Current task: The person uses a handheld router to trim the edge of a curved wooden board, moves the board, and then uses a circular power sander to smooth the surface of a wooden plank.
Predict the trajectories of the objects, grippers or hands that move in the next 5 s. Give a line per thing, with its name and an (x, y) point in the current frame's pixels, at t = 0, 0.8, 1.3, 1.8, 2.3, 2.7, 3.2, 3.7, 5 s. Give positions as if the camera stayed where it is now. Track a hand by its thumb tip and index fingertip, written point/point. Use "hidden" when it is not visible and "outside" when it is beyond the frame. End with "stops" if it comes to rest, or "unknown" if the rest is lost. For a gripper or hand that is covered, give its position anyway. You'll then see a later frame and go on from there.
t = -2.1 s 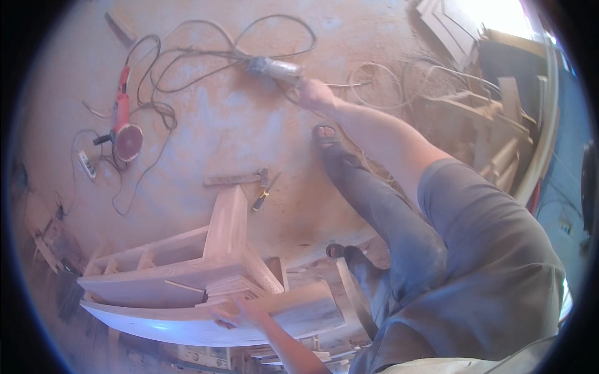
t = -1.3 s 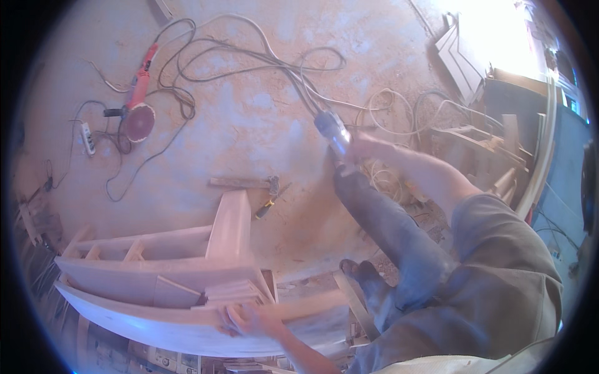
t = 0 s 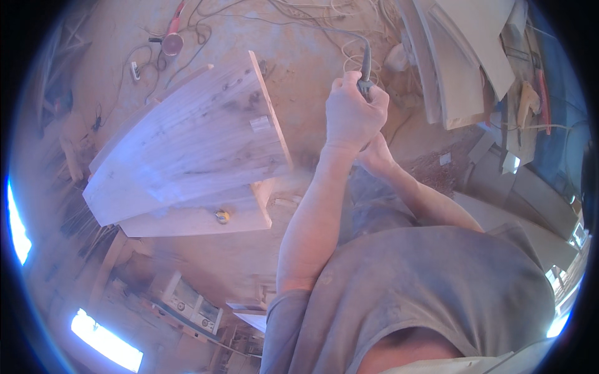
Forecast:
blue and silver corded trim router: (362, 105) (334, 155) (331, 161) (331, 159) (335, 149) (324, 106) (292, 37) (292, 39) (318, 51)
left hand: (374, 91)/(357, 78) (228, 139)/(208, 135) (229, 141)/(211, 137) (229, 142)/(210, 138) (219, 142)/(202, 138) (180, 111)/(170, 120) (188, 116)/(182, 125) (191, 116)/(181, 127) (194, 116)/(189, 125)
right hand: (341, 155)/(347, 129) (314, 159)/(319, 155) (309, 158)/(317, 157) (308, 155)/(319, 158) (316, 146)/(323, 146) (308, 101)/(315, 99) (272, 33)/(276, 37) (272, 41)/(275, 44) (291, 66)/(302, 56)

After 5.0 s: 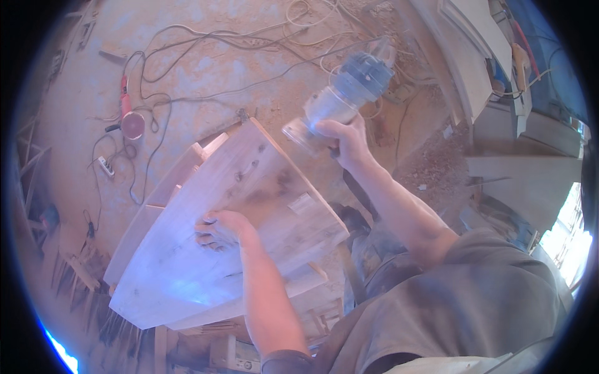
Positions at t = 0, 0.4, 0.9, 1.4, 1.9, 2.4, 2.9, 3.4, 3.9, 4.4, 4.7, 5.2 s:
blue and silver corded trim router: (343, 95) (371, 175) (356, 228) (351, 214) (370, 246) (331, 185) (286, 148) (240, 120) (226, 81) (262, 103) (307, 86) (194, 183)
left hand: (205, 216)/(202, 225) (187, 205)/(178, 218) (242, 238)/(217, 239) (246, 237)/(222, 238) (245, 238)/(221, 238) (248, 239)/(225, 240) (253, 241)/(230, 241) (256, 247)/(231, 247) (256, 247)/(235, 246) (225, 242)/(219, 253) (206, 241)/(208, 251) (209, 237)/(209, 251)
right hand: (320, 126)/(320, 106) (354, 207)/(352, 177) (342, 244)/(349, 221) (330, 224)/(341, 203) (374, 239)/(353, 231) (312, 206)/(325, 181) (269, 169)/(295, 139) (224, 135)/(245, 90) (225, 127)/(225, 75) (253, 127)/(235, 113) (284, 103)/(266, 94) (206, 183)/(171, 171)

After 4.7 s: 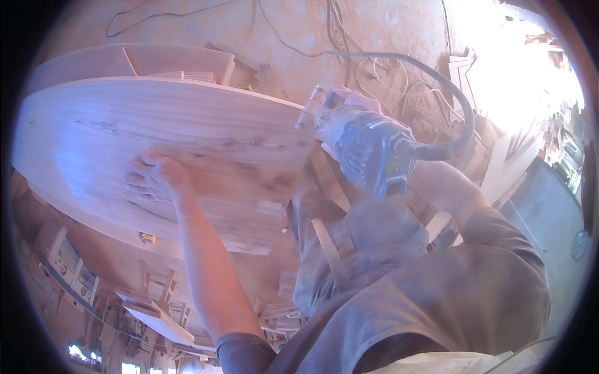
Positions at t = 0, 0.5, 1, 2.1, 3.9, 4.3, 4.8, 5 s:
blue and silver corded trim router: (360, 142) (223, 107) (345, 124) (98, 58) hidden hidden hidden hidden
left hand: (145, 152)/(132, 160) (150, 152)/(133, 161) (151, 153)/(132, 164) (165, 147)/(141, 160) (35, 122)/(35, 137) unknown
right hand: (332, 128)/(331, 108) (232, 121)/(218, 66) (312, 126)/(301, 87) (106, 94)/(93, 80) unknown

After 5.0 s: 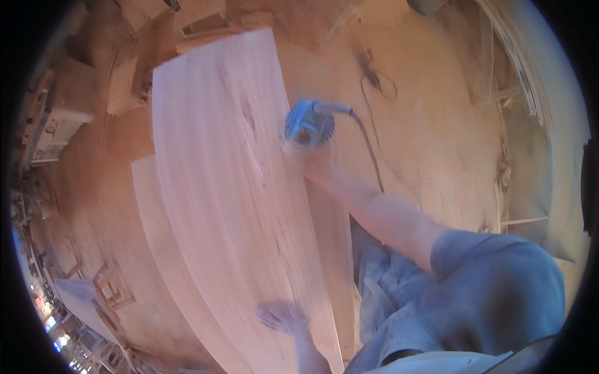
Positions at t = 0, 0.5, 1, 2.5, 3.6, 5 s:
blue and silver corded trim router: (308, 127) (294, 39) outside (287, 17) (276, 23) (285, 1)
left hand: (290, 306)/(268, 307) (233, 135)/(209, 138) (222, 126)/(199, 138) (229, 114)/(203, 119) (212, 103)/(198, 125) (220, 90)/(203, 108)
right hand: (285, 138)/(292, 118) (273, 63)/(285, 40) (269, 9)/outside (277, 32)/(287, 31) (267, 31)/(277, 33) (293, 2)/(288, 12)

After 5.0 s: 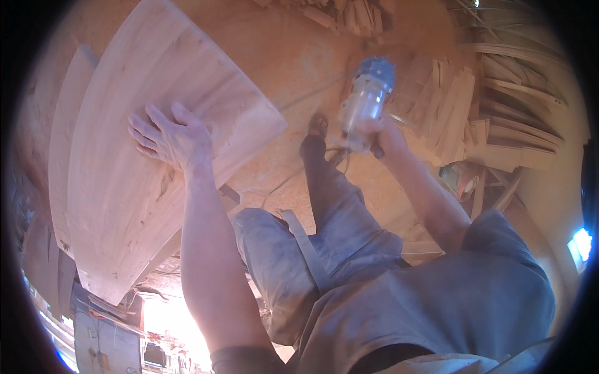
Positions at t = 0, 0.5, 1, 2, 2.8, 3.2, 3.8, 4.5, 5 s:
blue and silver corded trim router: (367, 101) (379, 163) (407, 177) (320, 144) (295, 108) (302, 137) (215, 4) outside hidden
left hand: (177, 106)/(147, 105) (176, 106)/(148, 106) (303, 183)/(307, 180) (144, 178)/(146, 175) (190, 225)/(185, 219) (214, 271)/(213, 265) (208, 279)/(212, 274) (163, 256)/(169, 250) (121, 205)/(135, 207)
right hand: (362, 123)/(350, 106) (387, 178)/(378, 145) (394, 192)/(388, 160) (297, 157)/(301, 115) (248, 115)/(256, 77) (275, 130)/(267, 96) (181, 47)/(178, 17) (127, 4)/outside unknown

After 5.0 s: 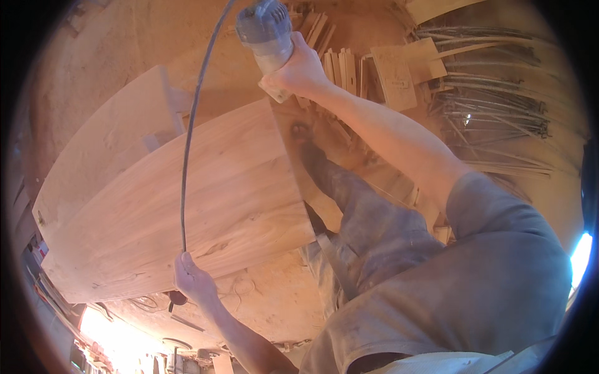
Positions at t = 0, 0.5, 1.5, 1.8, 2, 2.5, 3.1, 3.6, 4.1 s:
blue and silver corded trim router: (268, 42) (269, 47) (289, 157) (269, 66) (268, 34) (298, 59) (306, 85) (298, 83) (303, 80)
left hand: (182, 255)/(188, 258) (169, 229)/(174, 231) (186, 204)/(177, 200) (187, 202)/(176, 200) (187, 200)/(172, 201) (206, 246)/(198, 238) (271, 245)/(265, 237) (270, 232)/(266, 229) (269, 233)/(265, 230)
right hand: (265, 79)/(280, 42) (262, 82)/(280, 49) (269, 155)/(284, 124) (240, 87)/(267, 57) (247, 57)/(278, 33) (262, 71)/(291, 54) (290, 85)/(294, 79) (283, 89)/(282, 77) (287, 88)/(286, 71)

